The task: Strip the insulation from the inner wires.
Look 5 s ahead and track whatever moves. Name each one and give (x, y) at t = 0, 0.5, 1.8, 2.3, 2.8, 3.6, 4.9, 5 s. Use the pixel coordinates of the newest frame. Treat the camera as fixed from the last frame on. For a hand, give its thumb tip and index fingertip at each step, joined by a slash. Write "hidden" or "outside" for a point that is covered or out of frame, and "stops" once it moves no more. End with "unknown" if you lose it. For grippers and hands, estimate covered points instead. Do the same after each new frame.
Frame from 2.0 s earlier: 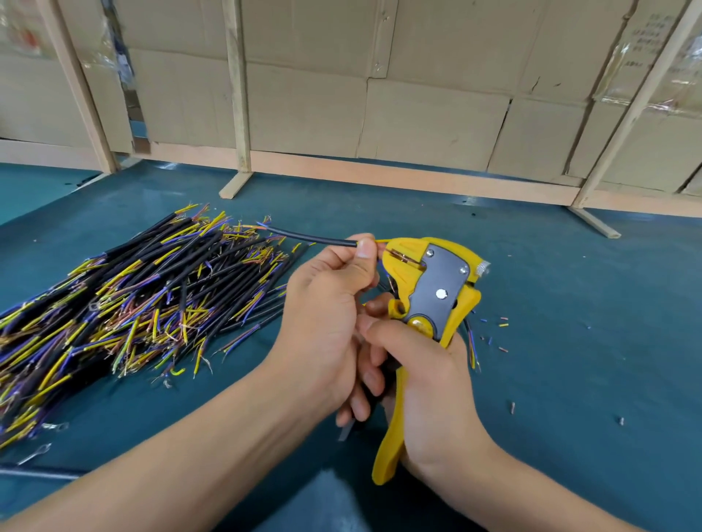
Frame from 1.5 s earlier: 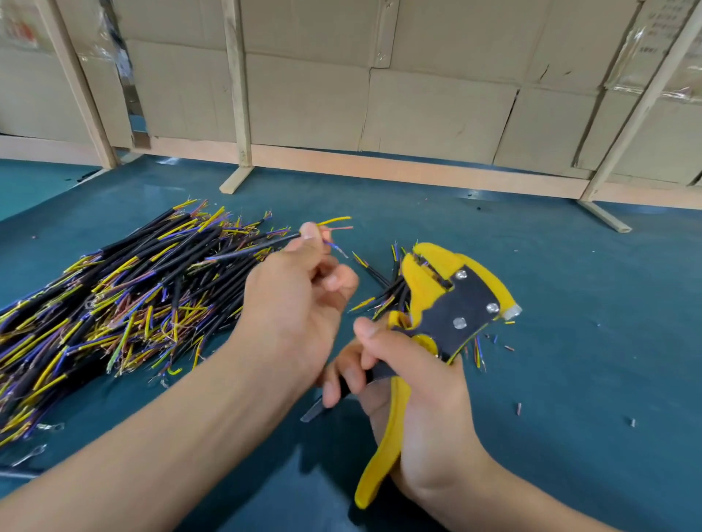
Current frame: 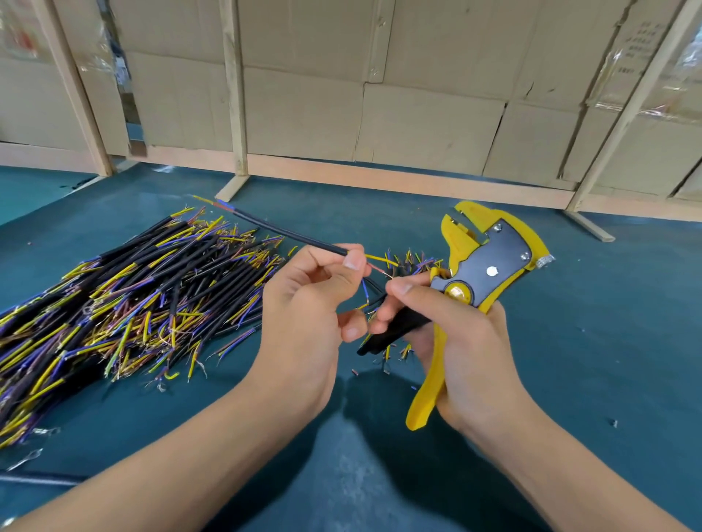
yellow and black wire stripper: (457, 293) (453, 298) (417, 328) (416, 329) (421, 328) (426, 325) (423, 322) (420, 325)
short black three-core cable: (302, 239) (312, 267) (286, 240) (291, 242) (293, 243) (295, 250) (304, 264) (308, 264)
left hand: (360, 254)/(361, 274) (359, 270)/(355, 270) (334, 222)/(342, 226) (345, 225)/(366, 240) (349, 234)/(372, 248) (354, 230)/(371, 256) (354, 241)/(367, 255) (355, 242)/(372, 264)
right hand: (396, 288)/(395, 302) (395, 296)/(391, 309) (354, 325)/(345, 359) (356, 325)/(344, 341) (364, 312)/(351, 354) (373, 304)/(360, 361) (353, 325)/(390, 364) (353, 325)/(384, 368)

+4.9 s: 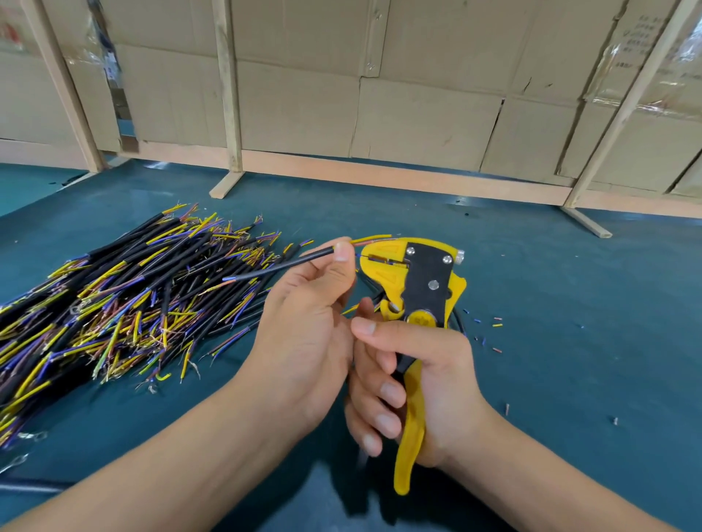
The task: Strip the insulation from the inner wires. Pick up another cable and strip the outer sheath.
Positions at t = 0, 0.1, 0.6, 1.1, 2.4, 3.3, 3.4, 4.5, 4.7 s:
yellow and black wire stripper: (421, 320) (418, 324) (431, 341) (519, 276) (491, 277) (491, 268) (492, 268) (430, 293) (435, 289)
short black three-core cable: (298, 261) (302, 262) (311, 240) (289, 228) hidden hidden hidden hidden hidden
short black three-core cable: hidden hidden hidden hidden hidden (387, 288) (384, 274) (355, 301) (357, 309)
left hand: (350, 237)/(364, 252) (351, 238)/(368, 261) (336, 243)/(342, 236) (329, 247)/(335, 243) (260, 341)/(265, 320) (385, 291)/(393, 270) (379, 279)/(400, 258) (358, 276)/(356, 234) (363, 284)/(358, 244)
right hand: (349, 324)/(388, 363) (349, 324)/(382, 368) (358, 336)/(374, 365) (479, 240)/(482, 266) (481, 238)/(452, 279) (428, 280)/(428, 266) (430, 281)/(432, 267) (369, 316)/(367, 314) (380, 292)/(385, 312)

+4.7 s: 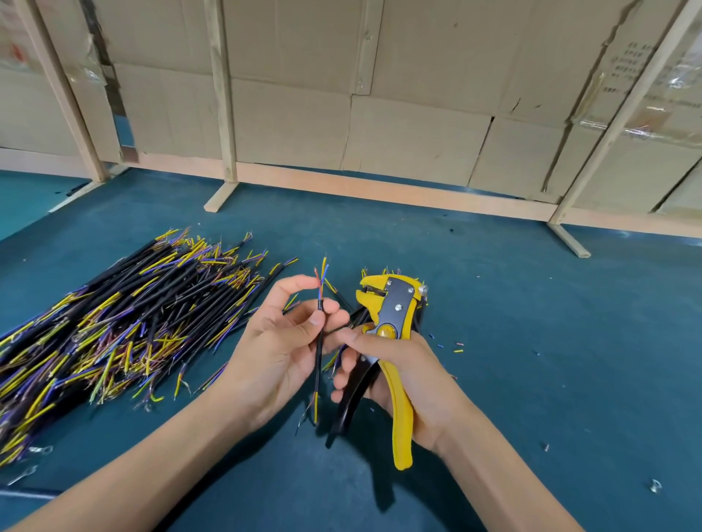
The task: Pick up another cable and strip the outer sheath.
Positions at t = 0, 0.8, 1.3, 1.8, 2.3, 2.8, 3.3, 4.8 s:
yellow and black wire stripper: (386, 333) (418, 319) (424, 317) (412, 323) (412, 323) (406, 326) (383, 327) (377, 315)
short black three-core cable: (319, 346) (326, 387) (325, 396) (314, 398) (303, 387) (301, 382) (269, 298) (258, 290)
left hand: (327, 322)/(323, 287) (352, 360)/(370, 330) (353, 377)/(378, 354) (342, 365)/(365, 350) (342, 321)/(350, 332) (336, 317)/(340, 320) (300, 286)/(302, 285) (281, 280)/(283, 273)
right hand: (338, 334)/(340, 353) (364, 332)/(386, 325) (372, 334)/(382, 321) (361, 328)/(375, 314) (361, 329)/(379, 306) (356, 341)/(366, 326) (382, 291)/(346, 331) (335, 352)/(323, 335)

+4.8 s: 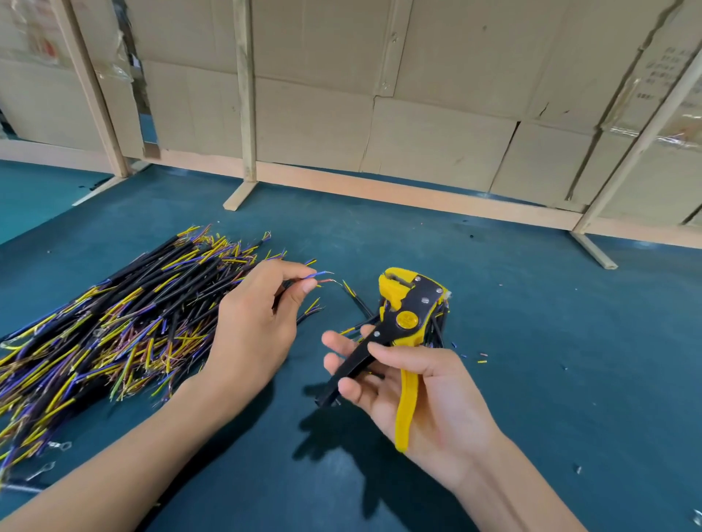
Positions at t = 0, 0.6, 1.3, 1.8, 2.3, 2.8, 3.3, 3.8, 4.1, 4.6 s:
yellow and black wire stripper: (407, 321) (381, 323) (369, 333) (372, 333) (373, 334) (377, 335) (377, 338) (386, 332) stops
short black three-core cable: (281, 291) (277, 290) (275, 294) (283, 301) (276, 302) (272, 302) (271, 303) (278, 303) (263, 283) (272, 300)
left hand: (304, 281)/(306, 274) (299, 278)/(303, 271) (300, 280)/(304, 273) (310, 289)/(312, 281) (310, 288)/(314, 280) (309, 287)/(319, 278) (309, 287)/(316, 278) (313, 290)/(320, 278) (289, 269)/(293, 260) (302, 287)/(306, 276)
right hand: (362, 358)/(350, 340) (344, 359)/(316, 369) (335, 382)/(320, 380) (339, 382)/(324, 378) (333, 384)/(330, 391) (337, 389)/(341, 396) (334, 394)/(339, 402) (343, 391)/(362, 403) (343, 381)/(355, 400) (335, 376)/(331, 376)

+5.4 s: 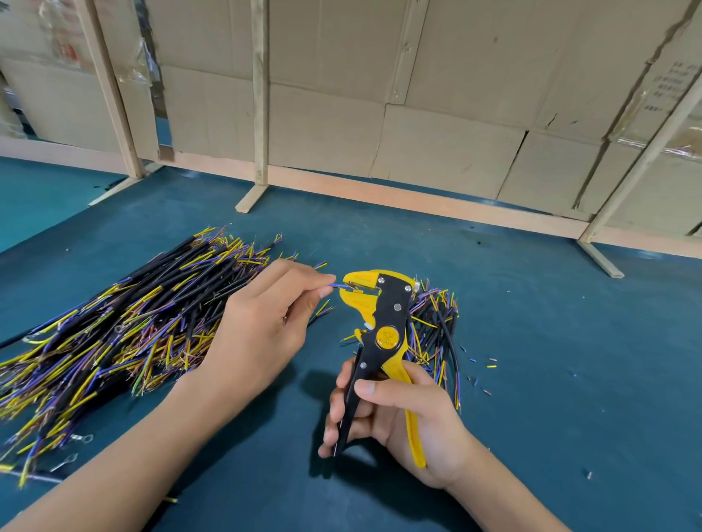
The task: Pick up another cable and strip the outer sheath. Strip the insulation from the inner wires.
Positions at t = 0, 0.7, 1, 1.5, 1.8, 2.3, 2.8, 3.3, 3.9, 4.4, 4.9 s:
yellow and black wire stripper: (387, 338) (387, 337) (388, 337) (395, 336) (398, 332) (402, 332) (404, 331) (436, 333) (411, 338) (414, 336) (418, 333)
short black three-core cable: (294, 305) (333, 289) (335, 289) (340, 290) (342, 291) (323, 281) (302, 298) (357, 318) hidden hidden hidden
short black three-core cable: hidden hidden hidden hidden hidden hidden hidden hidden (291, 350) (315, 327) (365, 327)
left hand: (317, 286)/(324, 277) (317, 287)/(329, 276) (321, 288)/(329, 280) (320, 287)/(332, 280) (321, 290)/(336, 280) (287, 284)/(324, 265) (321, 290)/(333, 272) (375, 304)/(371, 276) (260, 290)/(260, 273) (305, 313)/(291, 299) (356, 298)/(375, 281)
right hand: (348, 390)/(333, 382) (344, 390)/(340, 387) (343, 388)/(342, 391) (350, 389)/(364, 399) (353, 383)/(373, 399) (351, 374)/(348, 382) (355, 373)/(341, 370) (378, 358)/(360, 354) (360, 371)/(351, 366) (362, 368)/(351, 364) (364, 365)/(352, 363)

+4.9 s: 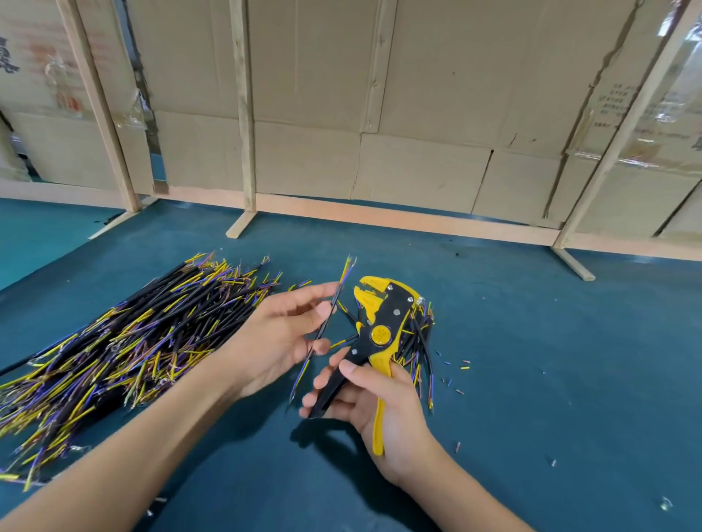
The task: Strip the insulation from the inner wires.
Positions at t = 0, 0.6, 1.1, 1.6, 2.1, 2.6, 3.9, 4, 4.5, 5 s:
yellow and black wire stripper: (381, 336) (374, 336) (383, 334) (373, 337) (350, 347) (350, 348) (368, 341) (371, 340) (377, 342) (379, 348)
short black three-core cable: (321, 328) (302, 339) (296, 368) (272, 350) (268, 366) (271, 345) (271, 332) (274, 328) (319, 303) (258, 281)
left hand: (329, 309)/(347, 293) (321, 309)/(335, 291) (317, 315)/(330, 313) (277, 292)/(278, 291) (280, 295)/(292, 295) (287, 299)/(301, 293) (299, 306)/(309, 292) (301, 306)/(311, 291) (303, 323)/(324, 297) (253, 284)/(263, 268)
right hand: (333, 366)/(324, 366) (329, 368)/(321, 368) (335, 364)/(325, 365) (328, 373)/(320, 370) (312, 392)/(303, 388) (313, 391)/(303, 388) (323, 387)/(343, 403) (326, 383)/(351, 400) (330, 377)/(343, 407) (328, 381)/(332, 403)

